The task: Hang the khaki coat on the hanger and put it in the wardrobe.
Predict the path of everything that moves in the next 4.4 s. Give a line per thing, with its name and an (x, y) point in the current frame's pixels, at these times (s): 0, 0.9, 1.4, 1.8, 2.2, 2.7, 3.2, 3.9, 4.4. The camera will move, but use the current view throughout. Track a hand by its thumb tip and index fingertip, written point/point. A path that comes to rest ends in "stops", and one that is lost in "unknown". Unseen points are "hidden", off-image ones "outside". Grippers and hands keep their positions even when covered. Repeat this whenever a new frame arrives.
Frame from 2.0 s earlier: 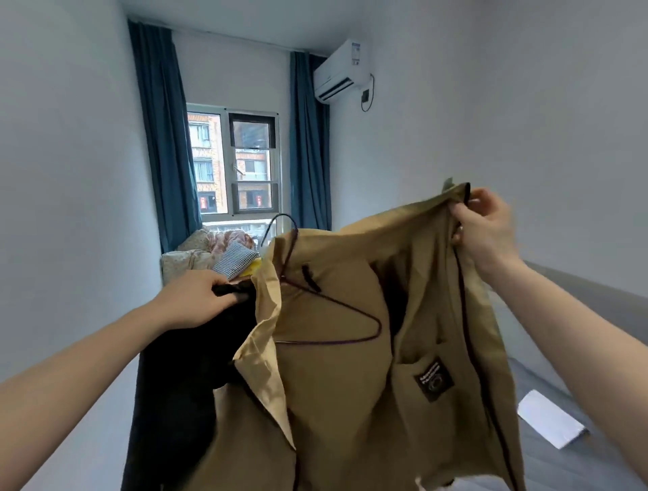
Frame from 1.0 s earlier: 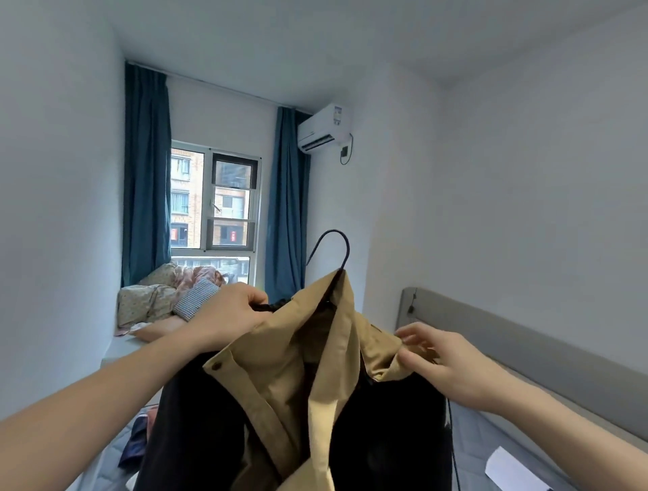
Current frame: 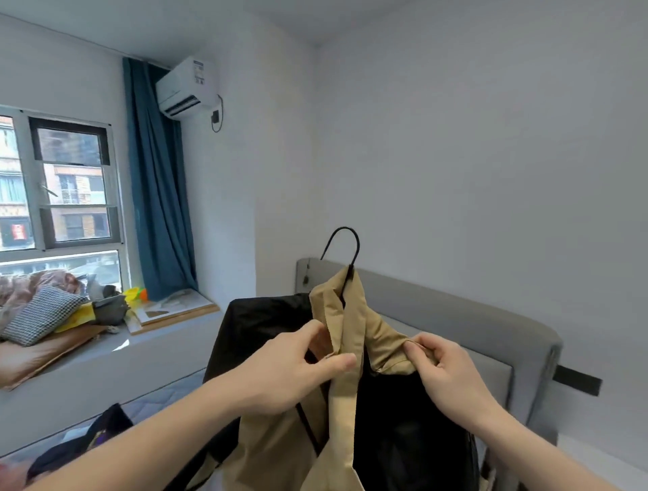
khaki and black coat: (339, 405) outside outside outside hidden hidden hidden hidden hidden
dark wire hanger: (351, 266) outside outside hidden hidden hidden hidden hidden hidden
left hand: (360, 359)/(345, 345) outside outside outside outside unknown
right hand: (404, 343)/(408, 364) outside outside unknown

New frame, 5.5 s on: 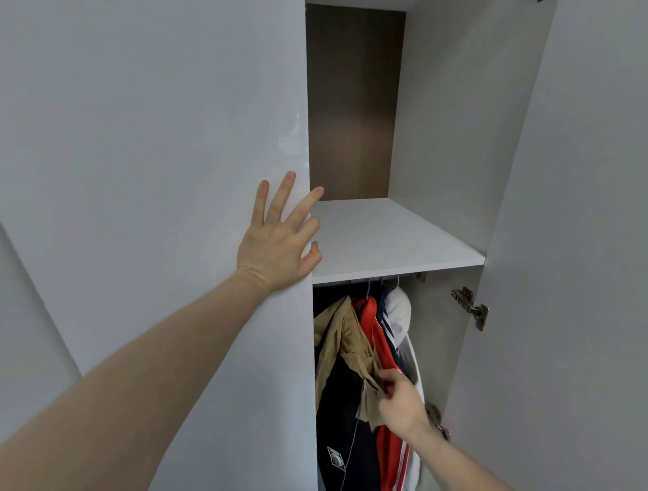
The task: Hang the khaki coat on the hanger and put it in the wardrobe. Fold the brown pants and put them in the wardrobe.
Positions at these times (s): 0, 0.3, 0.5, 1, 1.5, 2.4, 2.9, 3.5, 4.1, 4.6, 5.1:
khaki and black coat: (346, 395) (338, 405) (338, 405) (338, 405) (338, 405) (338, 405) hidden hidden hidden hidden hidden
white wardrobe door: (187, 263) (185, 261) (188, 268) (177, 336) outside outside hidden hidden hidden hidden hidden
left hand: (315, 243)/(303, 229) (312, 248)/(298, 240) (315, 260)/(301, 239) (302, 373)/(282, 343) outside unknown
right hand: (384, 401)/(377, 377) (405, 400)/(401, 379) (403, 410)/(397, 386) (431, 480)/(428, 440) outside unknown

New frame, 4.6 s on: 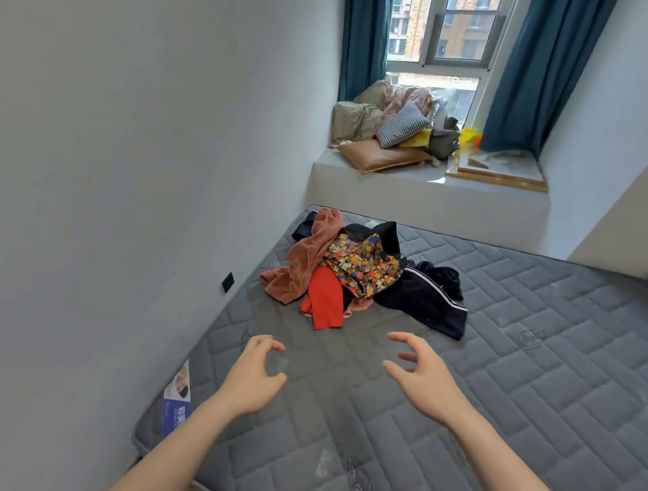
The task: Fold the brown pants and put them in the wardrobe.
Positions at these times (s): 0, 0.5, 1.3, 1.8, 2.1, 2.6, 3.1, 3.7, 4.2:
brown fleece pants: (304, 258) (304, 258) (304, 259) (284, 291) (281, 308) (259, 392) (260, 473) (320, 446) (355, 430)
left hand: (282, 379)/(287, 356) (248, 337)/(250, 324) (249, 358)/(249, 327) (250, 356)/(248, 326) (251, 383)/(252, 356) (240, 419)/(251, 416) (274, 438)/(277, 443) outside outside/(375, 470)
right hand: (386, 364)/(387, 337) (321, 332)/(326, 319) (282, 293)/(291, 286) (290, 319)/(286, 317) (286, 354)/(281, 352) (299, 415)/(291, 414) outside/(301, 436) (360, 428)/(351, 423) (428, 435)/(421, 416)

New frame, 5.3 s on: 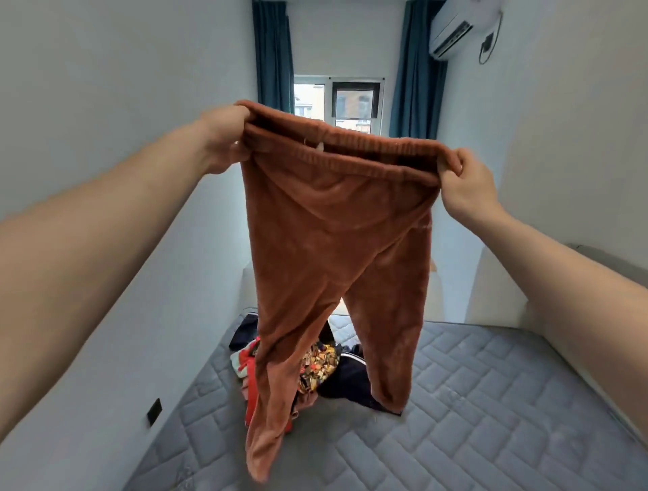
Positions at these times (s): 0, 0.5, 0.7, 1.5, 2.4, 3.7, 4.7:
brown fleece pants: (334, 253) (344, 318) (353, 336) (351, 262) outside outside outside
left hand: (248, 126)/(270, 121) (267, 200)/(289, 207) (287, 219)/(290, 232) (311, 157)/(297, 162) outside outside outside
right hand: (443, 159)/(449, 175) (431, 195)/(443, 230) (424, 213)/(436, 252) (457, 162)/(454, 193) outside outside outside

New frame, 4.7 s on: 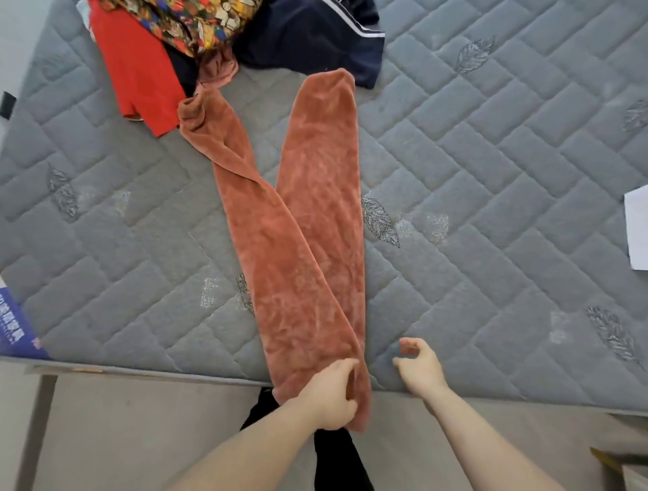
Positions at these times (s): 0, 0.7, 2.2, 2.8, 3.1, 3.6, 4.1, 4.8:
brown fleece pants: (304, 258) (298, 248) (307, 199) (314, 188) (309, 183) (315, 193) (315, 211) (316, 244)
left hand: (356, 397)/(356, 356) (263, 187)/(254, 203) (257, 188)/(188, 184) (261, 190)/(190, 182) (261, 190)/(189, 181) (261, 190)/(188, 182) (258, 189)/(186, 180) (296, 343)/(288, 343)
right hand: (398, 361)/(399, 344) (300, 277)/(314, 261) (268, 176)/(276, 145) (338, 116)/(340, 125) (306, 135)/(304, 125) (348, 91)/(356, 110) (343, 196)/(342, 210) (365, 308)/(352, 333)

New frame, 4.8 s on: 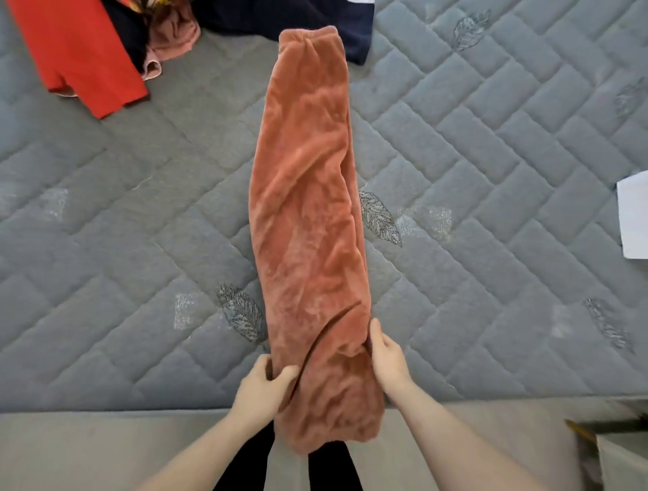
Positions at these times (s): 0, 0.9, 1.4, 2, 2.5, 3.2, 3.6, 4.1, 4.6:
brown fleece pants: (312, 248) (309, 258) (308, 269) (311, 215) (309, 202) (300, 280) (295, 337) (300, 245) (303, 218)
left hand: (297, 367)/(287, 366) (289, 439)/(285, 421) (274, 419)/(259, 419) (261, 206)/(264, 208) (282, 250)/(245, 257) (257, 363)/(261, 362) (245, 431)/(225, 359) (260, 174)/(273, 188) (309, 150)/(281, 116)
right hand: (372, 318)/(358, 347) (351, 429)/(346, 419) (347, 424)/(343, 413) (371, 194)/(356, 207) (342, 267)/(382, 256) (327, 371)/(329, 361) (330, 442)/(354, 368) (368, 195)/(355, 201) (347, 258)/(385, 255)

